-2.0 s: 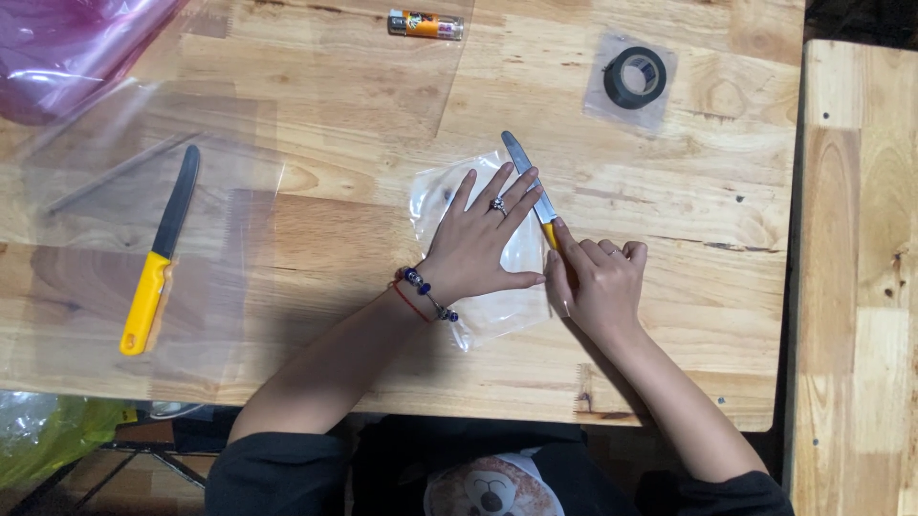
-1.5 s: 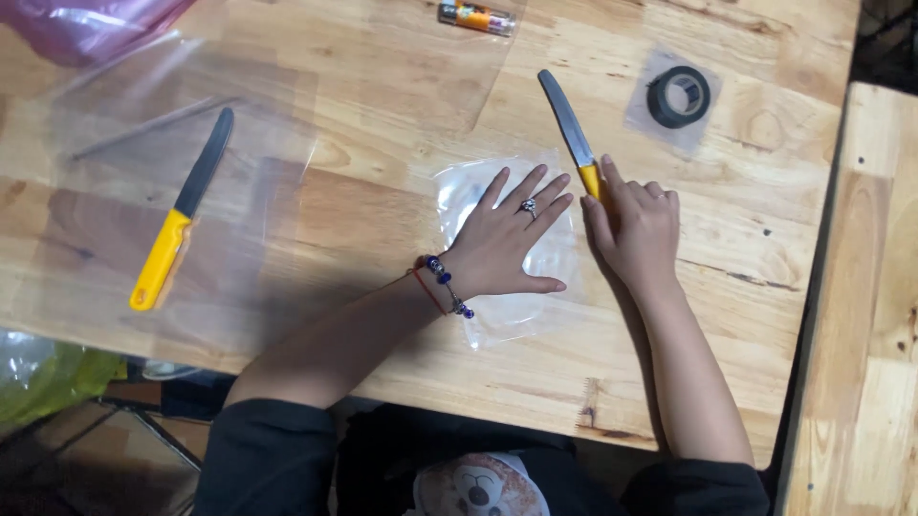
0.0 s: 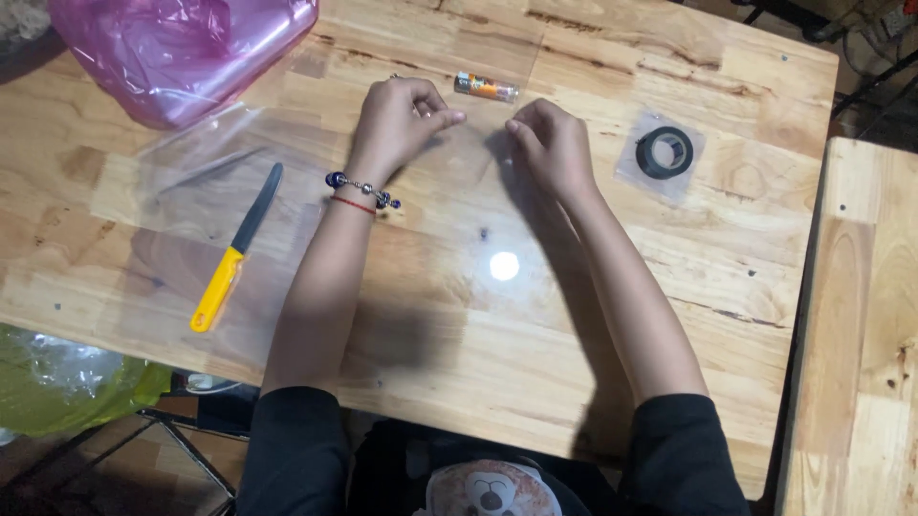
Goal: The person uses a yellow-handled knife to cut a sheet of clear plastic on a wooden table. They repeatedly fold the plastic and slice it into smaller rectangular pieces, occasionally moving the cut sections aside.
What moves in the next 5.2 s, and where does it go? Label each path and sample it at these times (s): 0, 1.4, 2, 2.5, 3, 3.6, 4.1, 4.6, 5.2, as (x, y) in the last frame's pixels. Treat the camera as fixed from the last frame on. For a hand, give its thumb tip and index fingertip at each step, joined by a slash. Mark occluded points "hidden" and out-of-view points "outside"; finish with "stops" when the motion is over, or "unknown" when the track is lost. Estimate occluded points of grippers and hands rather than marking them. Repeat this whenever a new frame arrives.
orange lighter: (486, 87) (449, 97) stops
clear plastic sheet: (502, 272) (502, 272) (516, 306) (531, 292) (523, 294) (528, 309) stops
clear plastic piece: (470, 151) (436, 88) (444, 120) stops
left hand: (464, 117)/(445, 121) outside (510, 262)/(548, 263) (472, 274)/(506, 250) (500, 329)/(494, 291) (533, 326)/(527, 285) (505, 298)/(512, 266) (502, 312)/(508, 243) (419, 213)/(417, 189)
right hand: (511, 123)/(515, 126) (459, 99)/(457, 84) (564, 290)/(528, 153) (588, 320)/(589, 274) (591, 295)/(615, 238) (539, 298)/(546, 257) (529, 319)/(527, 286) (537, 331)/(533, 313) (538, 331)/(534, 316)

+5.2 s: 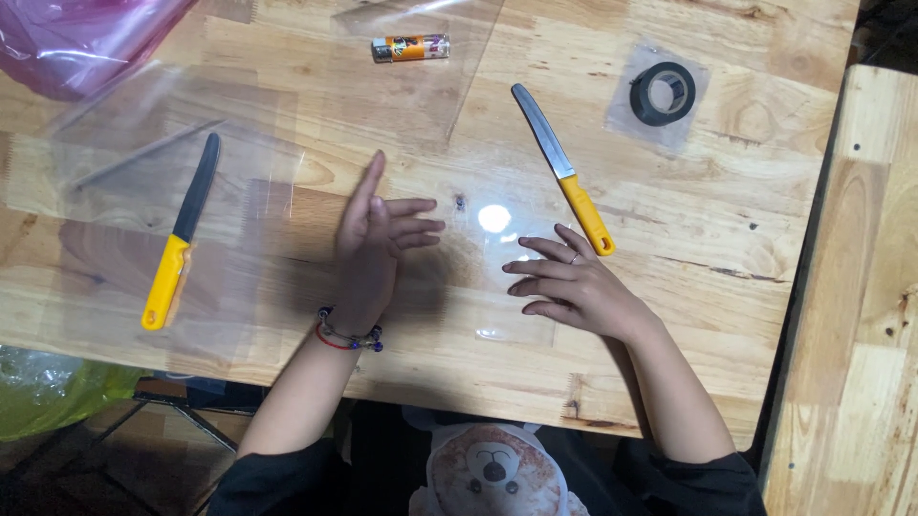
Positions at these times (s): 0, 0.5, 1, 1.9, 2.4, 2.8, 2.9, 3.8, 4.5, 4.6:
yellow-handled knife: (565, 171) (565, 171) (565, 171) (565, 171) (564, 175) (560, 175) (561, 175) (566, 188) (646, 233) (664, 276)
clear plastic sheet: (509, 269) (511, 270) (513, 267) (521, 274) (519, 275) (517, 274) (517, 274) (519, 268) (510, 255) (507, 237)
left hand: (376, 194)/(376, 160) (430, 220)/(447, 189) (532, 313)/(548, 271) (524, 324)/(543, 271) (552, 324)/(549, 270) (549, 306)/(549, 263) (548, 306)/(548, 263) (539, 337)/(564, 297) (538, 310)/(562, 268) (537, 293)/(558, 248)
right hand: (520, 313)/(516, 295) (520, 314)/(516, 296) (520, 316)/(516, 292) (546, 316)/(554, 289) (548, 320)/(560, 260) (543, 331)/(562, 245) (543, 337)/(563, 245) (546, 361)/(561, 242) (654, 267)/(666, 242) (666, 309)/(679, 284)

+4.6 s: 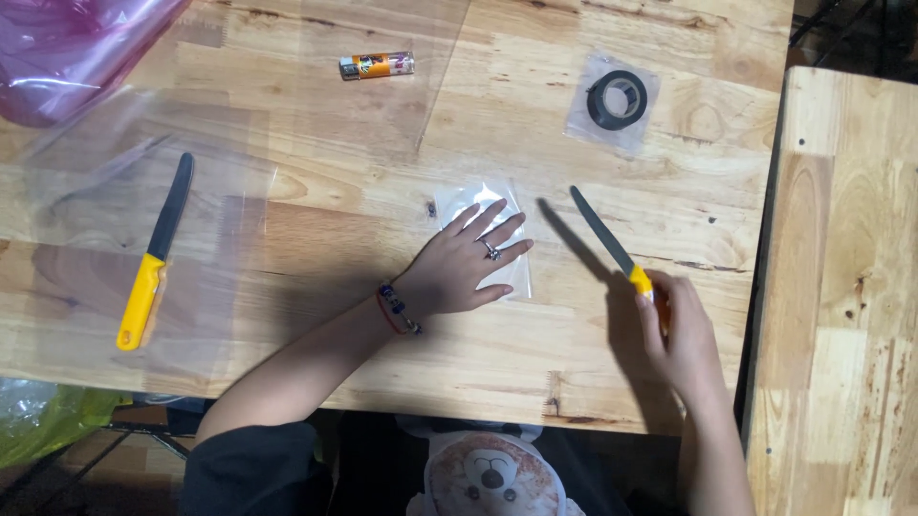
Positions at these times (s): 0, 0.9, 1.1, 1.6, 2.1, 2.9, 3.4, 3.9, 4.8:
yellow-handled knife: (630, 267) (576, 352) (568, 347) (557, 336) (534, 317) (539, 304) (544, 312) (528, 303) (528, 297)
clear plastic sheet: (483, 241) (476, 225) stops
left hand: (511, 290)/(529, 246) (510, 274)/(523, 227) stops
right hand: (634, 299)/(645, 274) (591, 376)/(590, 353) (577, 372)/(580, 345) (567, 363)/(569, 336) (539, 345)/(542, 316) (541, 322)/(547, 314) (547, 333)/(550, 321) (531, 321)/(533, 311) (533, 319)/(535, 309)

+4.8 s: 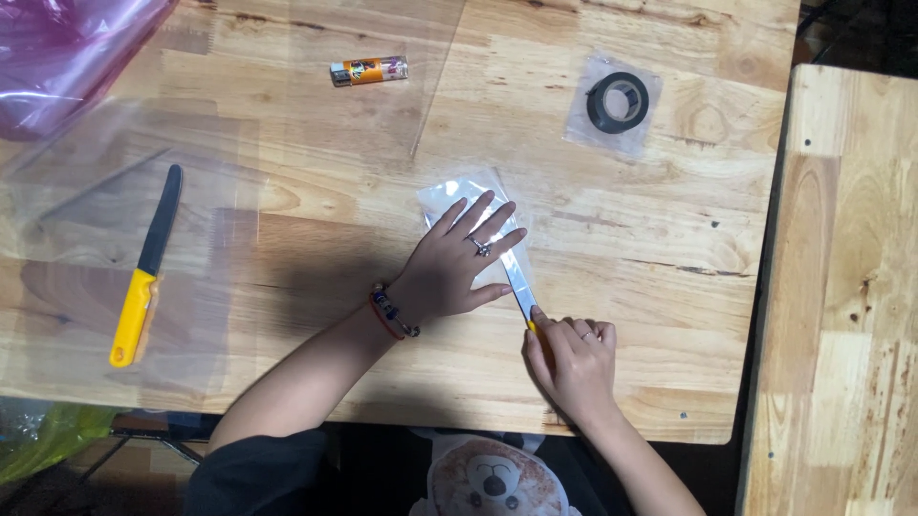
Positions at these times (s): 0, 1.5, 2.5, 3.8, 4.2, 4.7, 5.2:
yellow-handled knife: (526, 308) (525, 280) (528, 280) (616, 257) (590, 265) (553, 255) (529, 233)
left hand: (513, 289)/(522, 235) (511, 295)/(514, 215) (505, 255)/(510, 204) (506, 256)/(506, 191) stops
right hand: (531, 330)/(533, 320) (530, 301)/(532, 280) (533, 310)/(535, 287) (616, 292)/(625, 264) (605, 290)/(597, 267) (566, 275)/(559, 256) (541, 257)/(532, 233)

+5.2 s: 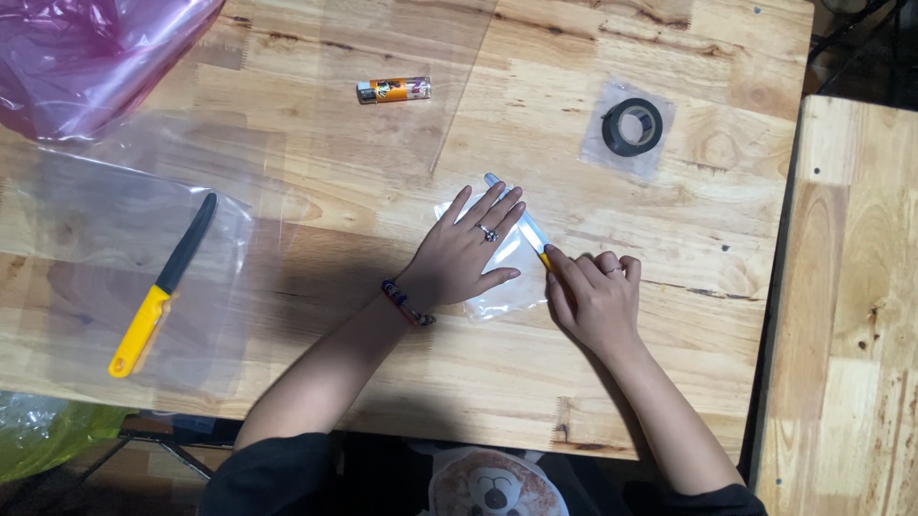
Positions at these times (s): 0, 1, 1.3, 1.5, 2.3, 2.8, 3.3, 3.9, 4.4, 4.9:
yellow-handled knife: (541, 249) (604, 244) (594, 247) (604, 254) stops
orange lighter: (393, 90) (393, 90) (393, 90) (393, 90) (398, 83) (379, 126) stops
clear plastic sheet: (493, 255) (500, 268) (497, 286) (465, 278) (465, 278) (465, 278) (446, 284) (505, 303) (489, 332) (500, 311)
clear plastic piece: hidden hidden hidden (492, 245) (359, 129) (379, 146) (382, 129) stops
left hand: (518, 274)/(523, 208) (517, 280)/(487, 198) (504, 275)/(490, 252) (504, 272)/(494, 242) (320, 153)/(289, 96) (321, 143)/(334, 130) (454, 245)/(464, 235) (185, 235)/(182, 233) (454, 381)/(448, 300) (494, 288)/(527, 260)
right hand: (555, 273)/(547, 250) (606, 281)/(618, 251) (556, 318)/(587, 237) (499, 262)/(501, 237) (410, 102)/(421, 90) (393, 145)/(397, 120) (515, 198)/(466, 108) (559, 313)/(554, 307) (537, 344)/(539, 330) (528, 311)/(547, 275)

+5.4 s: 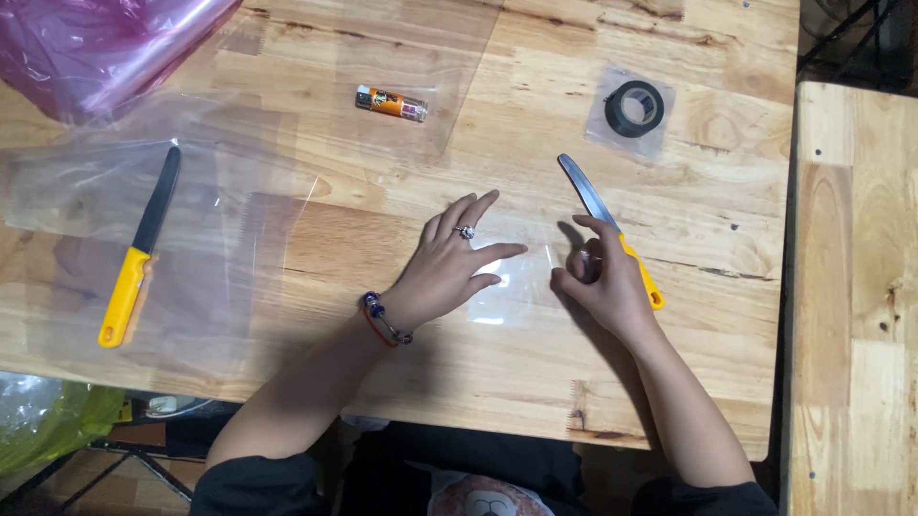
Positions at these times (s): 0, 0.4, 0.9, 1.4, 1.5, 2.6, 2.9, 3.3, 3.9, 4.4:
left hand: (493, 279)/(517, 251) (496, 298)/(509, 269) (500, 299)/(506, 240) (485, 279)/(520, 265) (484, 283)/(514, 271) (495, 285)/(502, 258) (503, 278)/(489, 236) (501, 272)/(513, 269) (512, 291)/(508, 262) (512, 280)/(529, 248)
right hand: (558, 279)/(575, 224) (553, 274)/(568, 224) (539, 297)/(536, 302) (537, 296)/(535, 304) (537, 296)/(535, 302) (534, 294)/(535, 274) (531, 295)/(532, 276) (531, 296)/(533, 276) (537, 300)/(541, 267) (530, 319)/(537, 249)

